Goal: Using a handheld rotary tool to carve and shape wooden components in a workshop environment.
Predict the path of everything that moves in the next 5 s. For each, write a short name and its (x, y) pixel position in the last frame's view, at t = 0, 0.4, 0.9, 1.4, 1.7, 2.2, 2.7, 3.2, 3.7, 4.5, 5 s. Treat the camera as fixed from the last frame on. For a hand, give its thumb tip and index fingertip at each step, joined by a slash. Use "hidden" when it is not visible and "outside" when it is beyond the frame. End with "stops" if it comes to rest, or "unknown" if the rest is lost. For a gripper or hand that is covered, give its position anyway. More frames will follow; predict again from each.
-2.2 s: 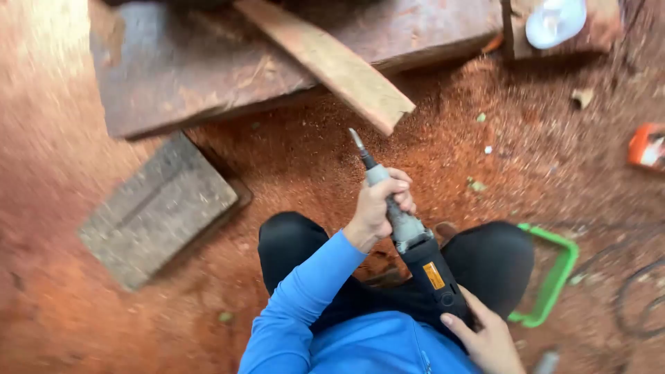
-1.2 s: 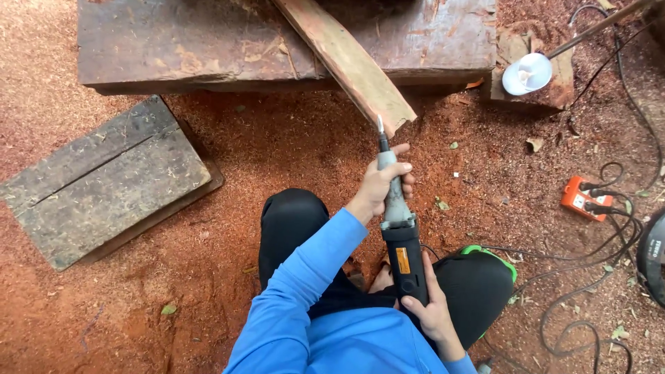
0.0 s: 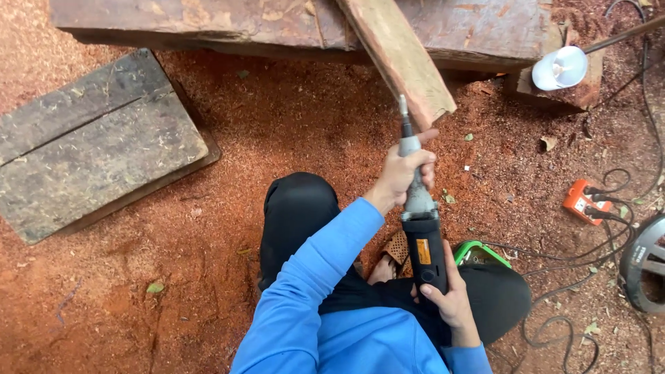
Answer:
grey and black rotary tool: (421, 220) (428, 220) (424, 217) (426, 224) (427, 224) (431, 231) (435, 237) (438, 241) (446, 254) (427, 229) (418, 228)
left hand: (433, 156)/(439, 131) (440, 155)/(434, 149) (430, 153)/(425, 152) (439, 158)/(435, 145) (435, 158)/(431, 150) (442, 163)/(436, 133) (448, 169)/(448, 144) (447, 172)/(452, 148) (470, 183)/(477, 160) (417, 160)/(425, 139) (435, 159)/(430, 131)
right hand: (422, 290)/(444, 241) (430, 289)/(453, 238) (429, 285)/(449, 235) (427, 297)/(450, 248) (431, 294)/(454, 244) (432, 304)/(457, 255) (434, 313)/(460, 264) (441, 314)/(462, 264) (450, 321)/(471, 278) (511, 353)/(520, 331) (406, 266)/(441, 199)

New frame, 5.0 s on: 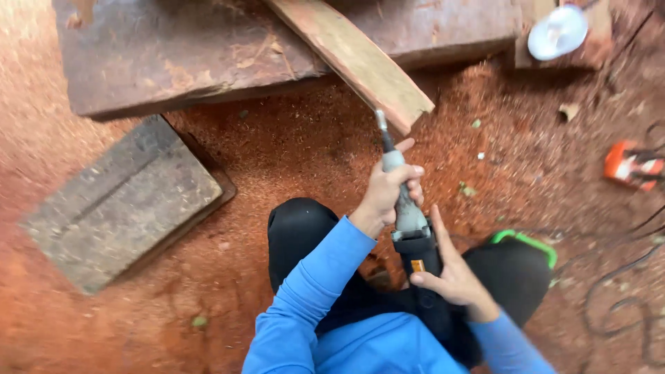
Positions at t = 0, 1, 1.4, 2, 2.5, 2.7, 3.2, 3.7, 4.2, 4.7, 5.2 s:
grey and black rotary tool: (414, 240) (413, 226) (412, 222) (404, 217) (400, 215) (398, 215) (395, 215) (392, 205) (386, 209) (391, 201) (392, 196)
left hand: (417, 171)/(412, 143) (417, 161)/(407, 156) (412, 162)/(404, 159) (412, 154)/(407, 150) (403, 155)/(395, 150) (391, 150)/(383, 157) (404, 152)/(397, 142) (396, 142)/(389, 145) (396, 146)/(393, 143) (394, 141)/(393, 144) (392, 137)/(385, 141)
right hand: (407, 280)/(434, 207) (406, 252)/(420, 195) (412, 250)/(419, 195) (401, 244)/(412, 190) (389, 246)/(406, 187) (381, 248)/(397, 180) (378, 245)/(400, 187) (377, 236)/(397, 177) (377, 235)/(395, 181) (382, 230)/(398, 173) (383, 224)/(399, 167)

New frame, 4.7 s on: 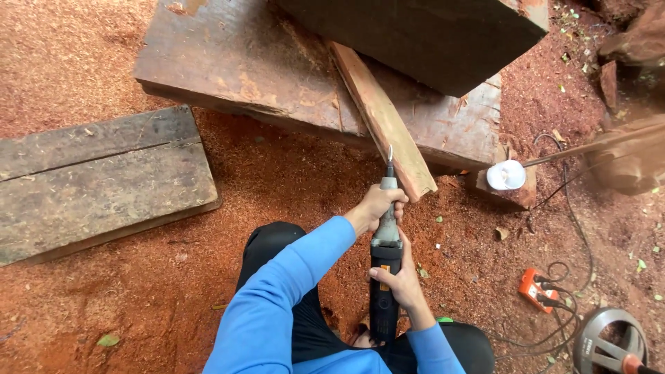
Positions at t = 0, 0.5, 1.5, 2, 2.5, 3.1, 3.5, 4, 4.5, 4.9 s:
grey and black rotary tool: (387, 248) (387, 245) (385, 252) (392, 252) (394, 262) (385, 245) (389, 238) (391, 235) stops
left hand: (404, 198)/(402, 200) (402, 195)/(395, 196) (406, 204)/(402, 202) (404, 203)/(399, 203) (415, 213)/(413, 204) (407, 196)/(403, 188) (404, 187)/(399, 185) (401, 182)/(395, 184) (409, 188)/(403, 183) (404, 184)/(400, 180)
right hand: (374, 273)/(396, 227) (373, 268)/(396, 222) (371, 274)/(401, 230) (374, 275)/(399, 227) (381, 283)/(409, 239) (375, 259)/(397, 221) (379, 254)/(398, 214) (382, 252)/(397, 211) (376, 250)/(393, 215) (377, 245)/(394, 209)

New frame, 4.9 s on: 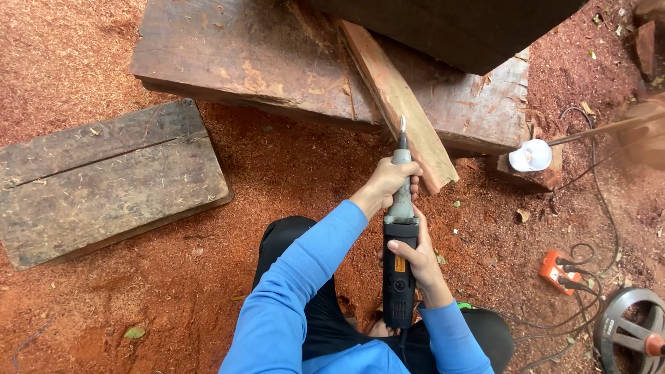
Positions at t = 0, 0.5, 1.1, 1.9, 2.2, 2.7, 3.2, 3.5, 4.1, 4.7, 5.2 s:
grey and black rotary tool: (401, 224) (400, 223) (401, 223) (400, 234) (397, 231) (389, 218) (392, 211) stops
left hand: (419, 172)/(415, 169) (416, 171)/(411, 171) (413, 169)/(407, 170) (425, 183)/(421, 181) (420, 178)/(415, 178) (416, 165)/(411, 164) (408, 155)/(404, 157) (409, 156)/(405, 159) (410, 158)/(407, 158) (404, 158)/(402, 159) (415, 160)/(412, 162)
right hand: (391, 239)/(408, 199) (389, 239)/(408, 195) (390, 243)/(408, 198) (388, 250)/(413, 213) (388, 250)/(413, 211) (375, 233)/(400, 193) (380, 228)/(401, 184) (376, 227)/(400, 184) (379, 228)/(403, 188) stops

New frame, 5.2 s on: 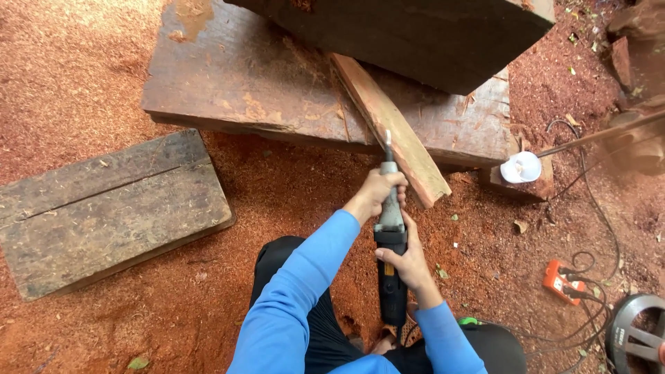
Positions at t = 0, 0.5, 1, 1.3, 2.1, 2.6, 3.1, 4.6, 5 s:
grey and black rotary tool: (391, 232) (386, 223) (387, 223) (387, 221) (388, 223) (389, 224) (386, 226) (382, 212) (382, 211)
left hand: (405, 180)/(403, 182) (410, 173)/(405, 172) (401, 172)/(397, 177) (400, 171)/(394, 177) (398, 172)/(392, 175) (399, 172)/(393, 176) (403, 176)/(398, 179) (394, 158)/(389, 163) (391, 156)/(387, 163)
right hand: (375, 250)/(400, 209) (375, 239)/(398, 202) (376, 240)/(395, 199) (376, 241)/(395, 198) (379, 243)/(396, 201) (374, 244)/(393, 202) (372, 242)/(395, 204) (369, 231)/(389, 189) (370, 231)/(388, 187)

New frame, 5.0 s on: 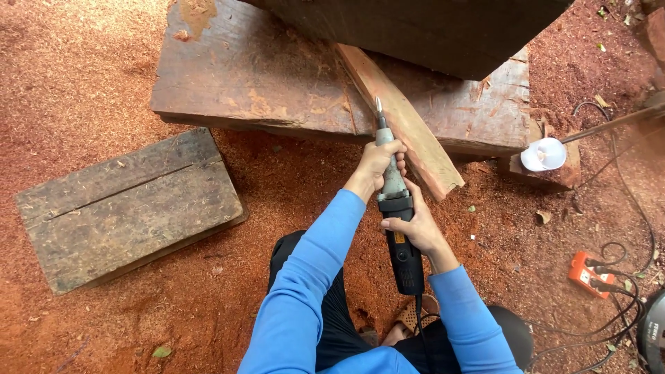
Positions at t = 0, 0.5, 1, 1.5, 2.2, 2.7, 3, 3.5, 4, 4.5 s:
grey and black rotary tool: (395, 201) (395, 198) (395, 198) (375, 206) (360, 207) (374, 199) (376, 199) (377, 194) (373, 196) (371, 197)
left hand: (403, 144)/(399, 152) (400, 141)/(396, 150) (398, 142)/(395, 150) (366, 147)/(364, 140) (346, 146)/(337, 138) (374, 146)/(374, 142) (392, 151)/(388, 151) (386, 146)/(385, 148) (381, 148)/(381, 148) (379, 147)/(378, 149)
right hand: (382, 222)/(400, 176) (382, 221)/(399, 175) (384, 220)/(397, 175) (378, 250)/(388, 188) (400, 280)/(377, 237) (377, 272)/(381, 246) (369, 271)/(373, 246) (376, 265)/(379, 246) stops

